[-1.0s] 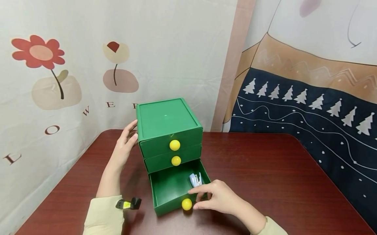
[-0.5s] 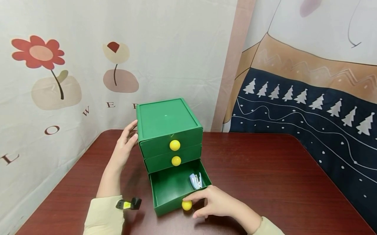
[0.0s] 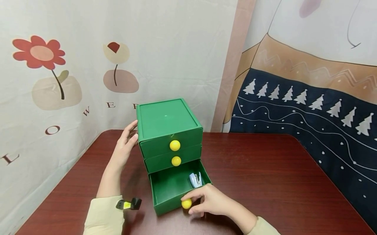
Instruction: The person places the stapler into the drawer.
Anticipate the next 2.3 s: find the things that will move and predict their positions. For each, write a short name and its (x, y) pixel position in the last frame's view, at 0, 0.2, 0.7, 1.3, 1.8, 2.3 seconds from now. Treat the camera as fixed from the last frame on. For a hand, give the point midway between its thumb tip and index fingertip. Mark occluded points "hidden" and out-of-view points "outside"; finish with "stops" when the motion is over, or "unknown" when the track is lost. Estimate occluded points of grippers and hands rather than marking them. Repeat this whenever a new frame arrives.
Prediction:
green drawer with yellow knob: (178, 192) (178, 191) (174, 185) (171, 179) (170, 175) (170, 174)
right hand: (180, 208) (179, 205) (173, 194) (171, 183) (170, 176) (174, 178)

